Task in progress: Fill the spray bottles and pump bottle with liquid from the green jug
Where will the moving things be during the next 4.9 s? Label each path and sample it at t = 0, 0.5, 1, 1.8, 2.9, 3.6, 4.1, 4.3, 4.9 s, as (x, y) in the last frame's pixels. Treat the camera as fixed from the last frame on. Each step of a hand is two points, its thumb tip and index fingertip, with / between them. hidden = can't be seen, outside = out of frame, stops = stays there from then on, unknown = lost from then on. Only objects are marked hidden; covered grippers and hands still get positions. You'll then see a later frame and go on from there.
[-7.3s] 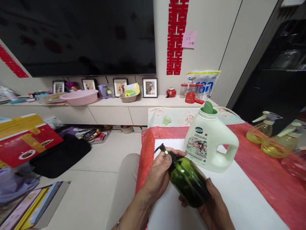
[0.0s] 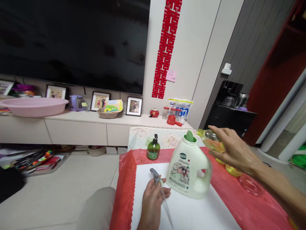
yellow spray bottle: (213, 141) (206, 137) (205, 130) (205, 120) (192, 217) (186, 217) (188, 218) (184, 219) (174, 229)
grey and green spray head with tube: (156, 176) (156, 176) (156, 177) (156, 178) (139, 169) (161, 183) (161, 182) (162, 182) (155, 180)
left hand: (162, 180)/(160, 179) (162, 180)/(160, 179) (162, 180)/(160, 180) (161, 180)/(159, 179) (142, 171)/(141, 169) (168, 190)/(166, 183) (168, 191)/(167, 182) (168, 194)/(168, 182) (160, 189)/(163, 187)
right hand: (211, 147)/(209, 128) (214, 141)/(200, 125) (213, 129)/(195, 124) (206, 126)/(194, 124) (191, 226)/(190, 193) (181, 225)/(186, 193) (183, 227)/(191, 194) (186, 223)/(188, 194) (189, 208)/(169, 194)

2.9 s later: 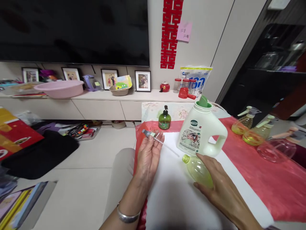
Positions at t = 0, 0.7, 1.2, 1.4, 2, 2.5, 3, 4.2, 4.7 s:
yellow spray bottle: (199, 171) (192, 170) (195, 171) (191, 171) (181, 177) (182, 171) (183, 173) hidden (179, 166)
grey and green spray head with tube: (150, 134) (170, 145) (170, 144) (170, 143) (164, 142) (160, 137) (161, 136) (163, 136) (159, 135)
left hand: (152, 135)/(151, 134) (176, 150)/(175, 145) (176, 150)/(176, 144) (176, 152)/(177, 144) (169, 148)/(172, 147) (163, 141)/(166, 141) (163, 140)/(170, 145) (167, 142)/(173, 147) (164, 139)/(168, 145)
right hand: (198, 177)/(199, 154) (188, 175)/(194, 154) (190, 176)/(199, 155) (193, 174)/(196, 154) (196, 164)/(179, 154) (193, 183)/(198, 159) (179, 183)/(193, 159) unknown

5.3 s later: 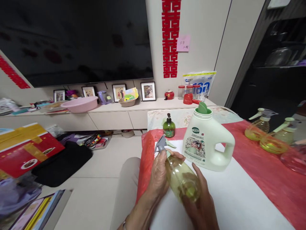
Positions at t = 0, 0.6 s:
yellow spray bottle: (183, 178) (183, 187)
grey and green spray head with tube: (162, 144) (167, 149)
left hand: (165, 148)/(172, 155) (173, 153)/(185, 165)
right hand: (185, 187)/(189, 168) (182, 196)/(183, 171)

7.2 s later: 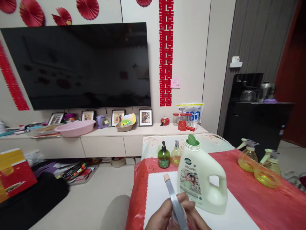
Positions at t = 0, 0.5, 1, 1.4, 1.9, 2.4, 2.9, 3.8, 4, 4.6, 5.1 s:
pink spray bottle: hidden hidden (235, 210) (218, 144) (210, 139) (206, 136) (204, 133) (205, 134) (216, 139) (206, 224) (194, 225)
grey and peach spray head with tube: hidden hidden (147, 175) (164, 187) (163, 189) (163, 189) (162, 189) (162, 190) (160, 187) (136, 171) (151, 176)

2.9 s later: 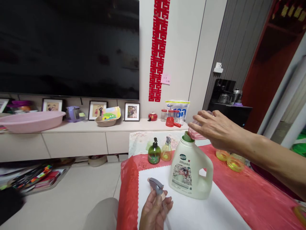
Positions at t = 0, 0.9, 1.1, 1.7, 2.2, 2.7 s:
pink spray bottle: (199, 130) (200, 132) (209, 136) (200, 212) (190, 216) (186, 217)
grey and peach spray head with tube: (156, 187) (156, 187) (153, 185) (129, 171) (148, 176) (162, 185)
left hand: (162, 195)/(160, 189) (161, 196)/(158, 190) (158, 192)/(155, 186) (131, 174)/(133, 170) (155, 181)/(153, 175) (168, 193)/(168, 183)
right hand: (211, 132)/(195, 128) (214, 134)/(196, 128) (216, 144)/(204, 127) (203, 220)/(196, 191) (193, 227)/(190, 195) (186, 229)/(187, 195)

